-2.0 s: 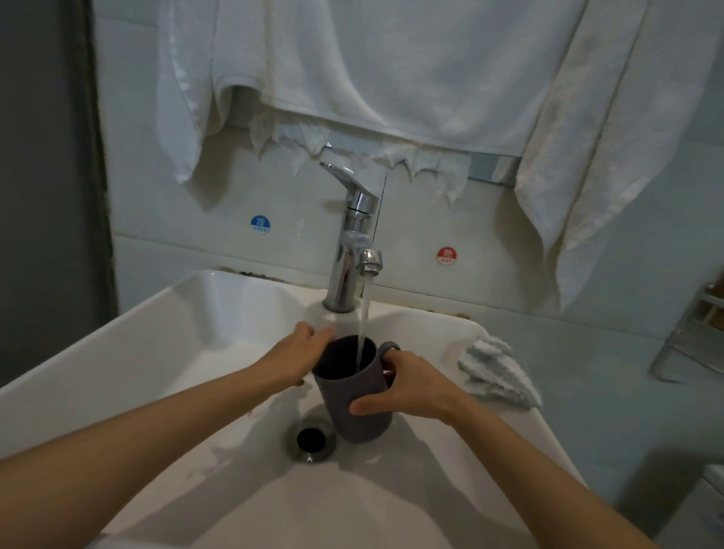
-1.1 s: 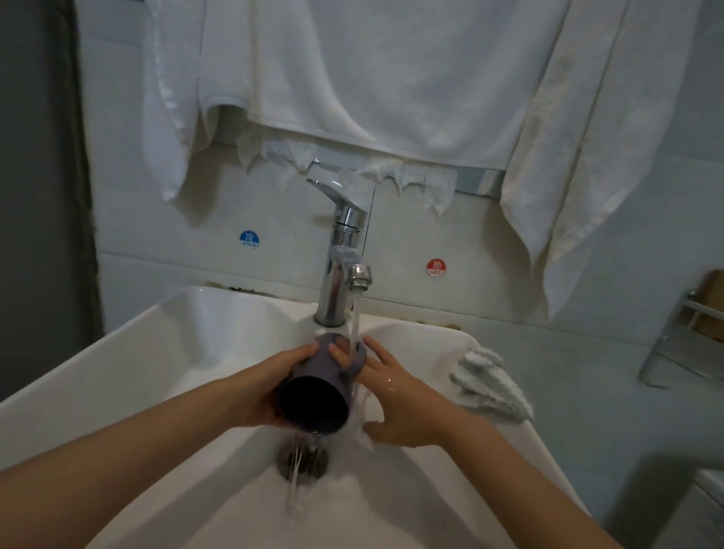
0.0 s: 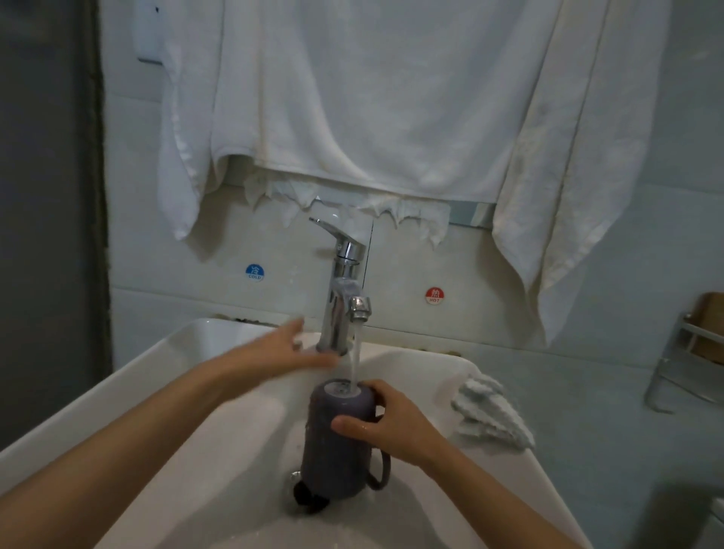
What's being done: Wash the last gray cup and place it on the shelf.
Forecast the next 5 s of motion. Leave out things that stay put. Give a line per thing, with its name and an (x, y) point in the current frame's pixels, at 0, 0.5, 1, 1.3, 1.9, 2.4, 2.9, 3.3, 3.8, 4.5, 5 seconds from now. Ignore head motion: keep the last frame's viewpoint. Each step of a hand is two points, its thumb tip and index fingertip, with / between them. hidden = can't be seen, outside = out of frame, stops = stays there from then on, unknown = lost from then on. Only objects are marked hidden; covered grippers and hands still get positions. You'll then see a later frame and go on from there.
gray-purple cup: (339, 441) (337, 440) (328, 457) (327, 381) (337, 461) (349, 439) (339, 426) (332, 444) (327, 435) (321, 422) (302, 397)
gray and white striped cloth: (491, 411) (491, 411) (491, 411) (491, 411) (491, 411) (491, 411) (467, 410) (318, 390) (322, 379) (335, 383) (344, 391)
left hand: (348, 362)/(316, 315) (338, 272)/(320, 214) (356, 426)/(337, 387) (341, 357)/(326, 311) (366, 428)/(358, 390) (364, 453)/(353, 363) (356, 449)/(347, 377) (354, 446)/(350, 386) (350, 435)/(334, 379) (333, 406)/(306, 383) (309, 378)/(299, 378)
right hand: (330, 418)/(347, 382) (332, 416)/(350, 379) (323, 439)/(342, 394) (321, 375)/(339, 319) (331, 447)/(352, 398) (375, 376)/(374, 375) (479, 411)/(475, 393) (333, 372)/(324, 361) (342, 364)/(328, 356) (338, 378)/(346, 374) (342, 384)/(348, 372)

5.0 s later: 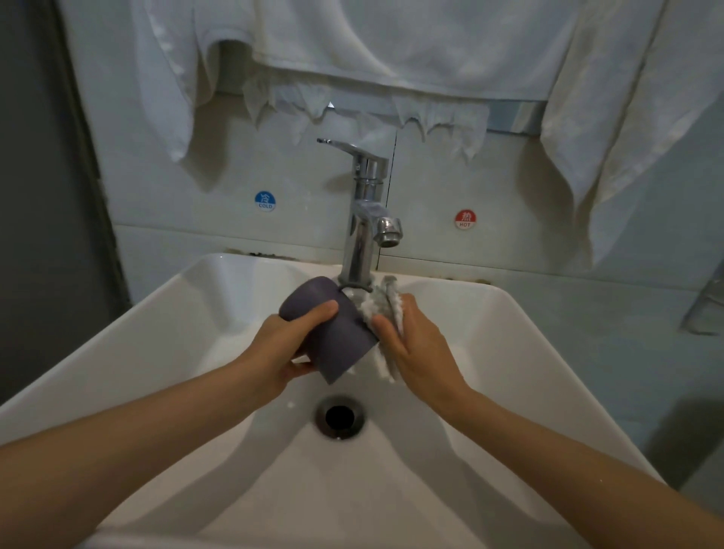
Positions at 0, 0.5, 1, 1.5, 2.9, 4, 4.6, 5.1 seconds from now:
gray-purple cup: (329, 328) (352, 337) (368, 346) (369, 342) (369, 332) (370, 341) (363, 331) (371, 337)
gray and white striped cloth: (384, 317) (384, 305) (427, 292) (399, 298) (417, 311) (392, 310) (409, 318) (403, 305)
left hand: (335, 308)/(324, 310) (333, 300)/(336, 326) (363, 369)/(346, 317) (369, 366)/(352, 315) (375, 355)/(341, 290) (382, 379)/(358, 306) (370, 356)/(339, 310) (383, 372)/(357, 306)
right hand: (372, 313)/(377, 301) (372, 312)/(378, 302) (410, 297)/(412, 283) (406, 293)/(396, 297) (419, 289)/(413, 294) (388, 297)/(387, 288) (404, 295)/(400, 280) (400, 290)/(395, 283)

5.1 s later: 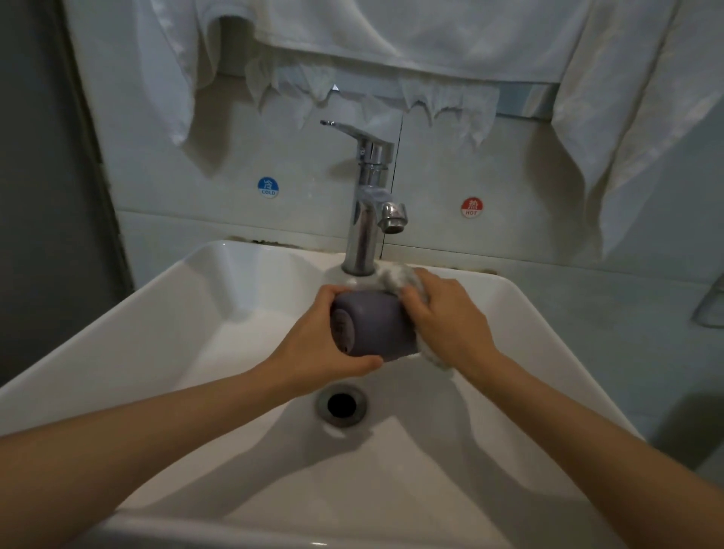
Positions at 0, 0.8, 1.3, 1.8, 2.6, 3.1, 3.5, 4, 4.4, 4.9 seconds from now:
gray-purple cup: (373, 325) (372, 326) (373, 320) (345, 317) (373, 314) (364, 321) (370, 335) (363, 328) (375, 322) (359, 325)
gray and white striped cloth: (406, 290) (420, 324) (419, 293) (366, 316) (423, 301) (390, 283) (401, 335) (415, 334) (437, 297) (369, 293)
left hand: (385, 360)/(360, 293) (374, 369)/(357, 280) (376, 354)/(349, 295) (369, 344)/(341, 293) (379, 356)/(350, 285) (373, 354)/(344, 292) (377, 373)/(359, 302) (382, 361)/(345, 280) (376, 347)/(352, 297) (395, 348)/(368, 288)
right hand: (404, 278)/(399, 271) (408, 285)/(400, 292) (423, 268)/(436, 249) (361, 292)/(356, 282) (410, 274)/(418, 264) (386, 296)/(383, 278) (390, 293)/(387, 304) (388, 302)/(386, 308) (431, 264)/(437, 290) (367, 289)/(356, 278)

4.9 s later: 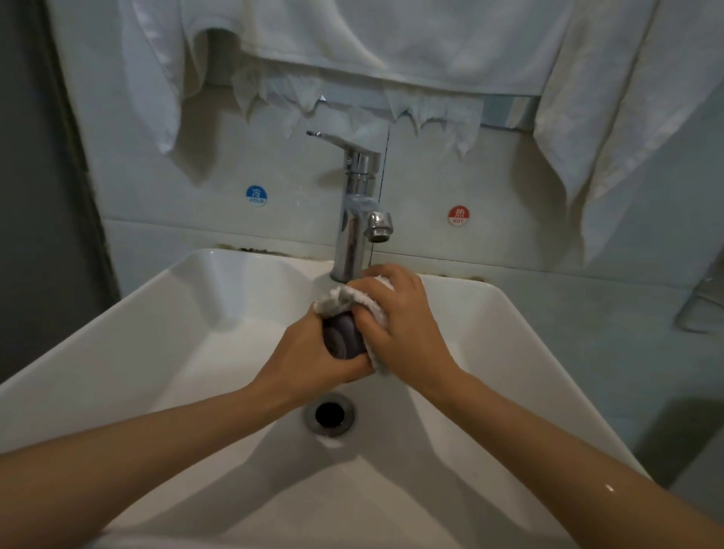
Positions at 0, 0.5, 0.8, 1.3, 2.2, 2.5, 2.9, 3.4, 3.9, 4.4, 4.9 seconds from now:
gray-purple cup: (346, 334) (363, 331) (365, 330) (359, 324) (371, 324) (381, 332) (375, 323) (366, 326) (379, 326) (369, 339) (354, 353)
gray and white striped cloth: (356, 302) (397, 293) (418, 309) (412, 304) (462, 293) (514, 315) (458, 340) (437, 340) (454, 338) (439, 356) (416, 361)
left hand: (382, 357)/(355, 297) (377, 366)/(349, 305) (370, 374)/(351, 294) (351, 318)/(339, 306) (367, 343)/(346, 293) (375, 356)/(357, 301) (361, 332)/(362, 291) (357, 317)/(354, 295) (367, 326)/(361, 278) (348, 288)/(336, 272) (343, 307)/(354, 325)
right hand: (353, 299)/(343, 287) (402, 269)/(386, 272) (398, 276)/(388, 294) (396, 278)/(383, 293) (477, 261)/(466, 282) (508, 290)/(516, 294) (431, 295)/(427, 306) (410, 376)/(389, 311) (433, 342)/(404, 302) (398, 324)/(383, 319) (370, 387)/(370, 338)

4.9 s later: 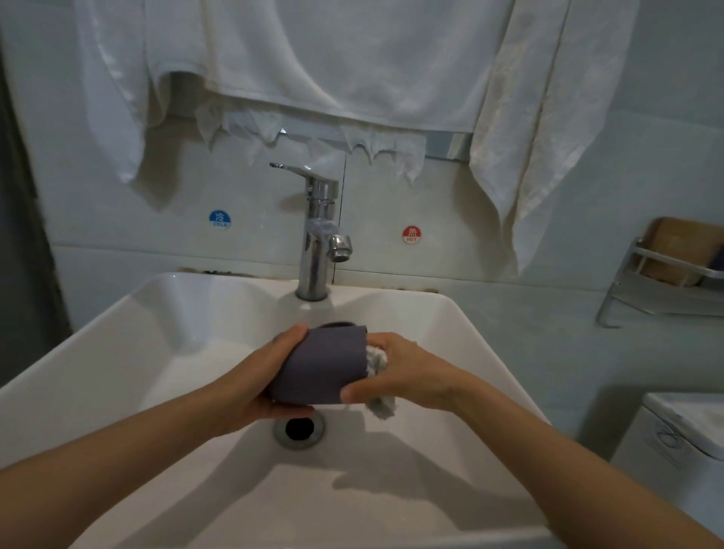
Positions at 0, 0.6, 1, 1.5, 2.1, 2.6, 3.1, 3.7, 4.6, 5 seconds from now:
gray-purple cup: (321, 366) (318, 368) (332, 362) (337, 344) (332, 356) (334, 345) (315, 364) (311, 376) (323, 380) (311, 385)
gray and white striped cloth: (378, 368) (372, 369) (392, 372) (394, 364) (391, 367) (389, 373) (366, 363) (357, 383) (376, 379) (371, 362)
left hand: (309, 322)/(320, 339) (309, 323)/(321, 350) (331, 338)/(318, 310) (341, 348)/(318, 298) (328, 314)/(320, 305) (329, 329)/(312, 299) (297, 318)/(320, 348) (297, 336)/(311, 367) (297, 348)/(306, 383) (289, 326)/(308, 344)
right hand: (337, 395)/(335, 351) (326, 389)/(325, 344) (353, 335)/(340, 335) (366, 306)/(354, 326) (359, 324)/(347, 329) (377, 295)/(367, 330) (317, 378)/(320, 343) (309, 407)/(311, 345) (338, 411)/(330, 365) (344, 395)/(323, 345)

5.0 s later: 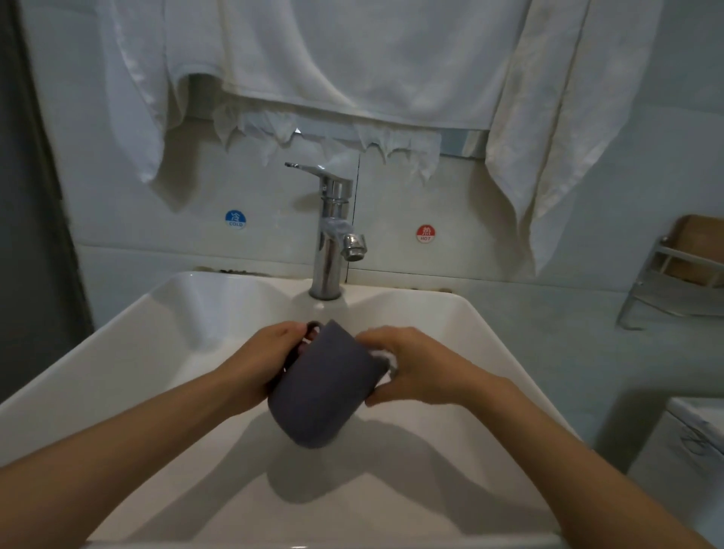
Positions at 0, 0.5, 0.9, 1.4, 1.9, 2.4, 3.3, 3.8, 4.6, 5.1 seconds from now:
gray-purple cup: (325, 384) (325, 378) (331, 388) (346, 386) (361, 395) (360, 373) (378, 339) (422, 264) outside outside
gray and white striped cloth: (386, 361) (413, 316) (436, 341) (486, 317) (496, 332) (468, 354) (484, 357) stops
left hand: (303, 325)/(322, 343) (297, 311)/(318, 324) (304, 322)/(324, 335) (308, 328)/(327, 339) (319, 341)/(339, 347) (311, 332)/(332, 330) (317, 311)/(339, 307) (373, 249)/(384, 274) outside outside
right hand: (358, 394)/(337, 344) (408, 318)/(413, 305) (416, 316)/(428, 322) (473, 289)/(498, 290) (508, 310)/(509, 304) (471, 345)/(493, 326) (456, 316)/(461, 290) (411, 293)/(436, 242) outside outside

